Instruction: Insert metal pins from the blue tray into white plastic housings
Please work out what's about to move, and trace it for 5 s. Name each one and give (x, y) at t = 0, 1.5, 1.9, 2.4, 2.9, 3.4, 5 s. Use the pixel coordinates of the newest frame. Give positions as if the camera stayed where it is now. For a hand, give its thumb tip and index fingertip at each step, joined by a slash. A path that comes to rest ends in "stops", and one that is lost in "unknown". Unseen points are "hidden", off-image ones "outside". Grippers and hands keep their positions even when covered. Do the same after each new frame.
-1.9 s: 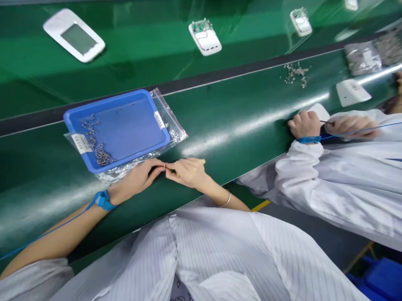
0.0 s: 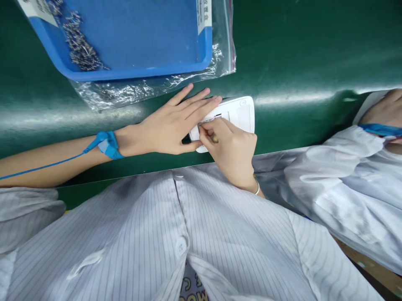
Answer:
yellow-handled hand tool: (215, 138) hidden hidden (258, 34) (172, 16) hidden hidden
white plastic housing: (227, 120) (223, 137) (230, 130) (162, 54) hidden hidden hidden
left hand: (203, 145)/(226, 102) (203, 130)/(222, 101) (204, 136)/(225, 100) unknown

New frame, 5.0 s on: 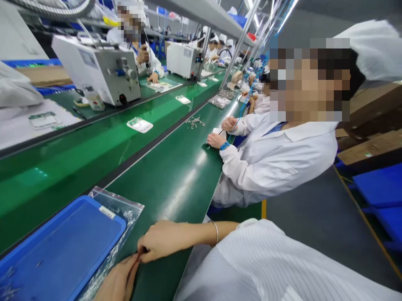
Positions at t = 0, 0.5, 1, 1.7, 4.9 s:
white plastic housing: (219, 134) (219, 134) (219, 134) (179, 223) (187, 219)
left hand: (132, 272)/(137, 253) (138, 285)/(149, 270) (137, 281)/(151, 263) (163, 278)/(145, 237) (172, 271)/(157, 233)
right hand: (141, 262)/(143, 258) (146, 268)/(150, 263) (152, 258)/(152, 254) (163, 262)/(161, 253) (105, 233)/(130, 221)

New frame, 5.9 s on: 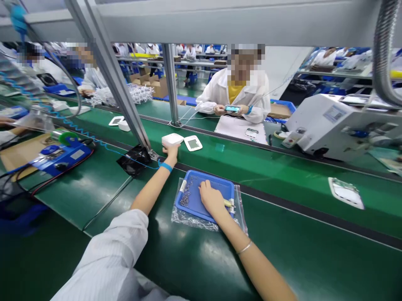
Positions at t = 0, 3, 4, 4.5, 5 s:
white plastic housing: (172, 140) (119, 125) stops
white plastic housing: hidden hidden (268, 270) (235, 262) (236, 260)
left hand: (179, 140)/(169, 137) (216, 221)/(222, 226) (219, 276)/(234, 256) (220, 267)/(234, 243) (222, 272)/(235, 246)

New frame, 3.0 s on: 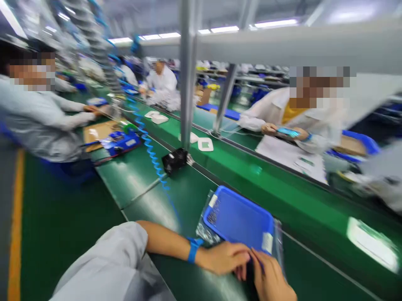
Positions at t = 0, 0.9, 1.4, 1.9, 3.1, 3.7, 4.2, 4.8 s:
white plastic housing: hidden outside outside outside (259, 298) outside outside (253, 172)
left hand: (248, 255)/(255, 264) outside outside/(271, 295) outside/(272, 299) outside/(275, 299) outside/(272, 298) outside (261, 188)/(255, 163)

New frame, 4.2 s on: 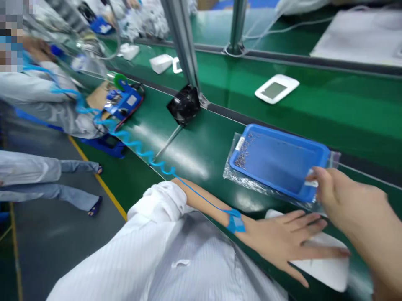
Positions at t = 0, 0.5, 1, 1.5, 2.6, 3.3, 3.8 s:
yellow-handled hand tool: hidden (322, 192) (320, 192) hidden hidden (294, 171) hidden
white plastic housing: (314, 255) (321, 85) (342, 95) (346, 83) stops
left hand: (308, 273)/(344, 251) (328, 113)/(327, 66) (335, 110)/(315, 91) (271, 233)/(303, 262) unknown
right hand: (312, 192)/(299, 184) (263, 169)/(263, 163) (262, 168)/(257, 157) (277, 144)/(276, 139) unknown

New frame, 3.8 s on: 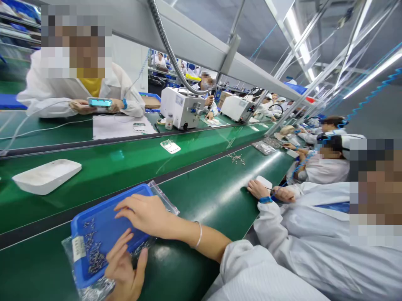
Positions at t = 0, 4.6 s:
white plastic housing: (264, 183) (180, 243)
right hand: (119, 214)/(116, 213) (171, 279)/(172, 264)

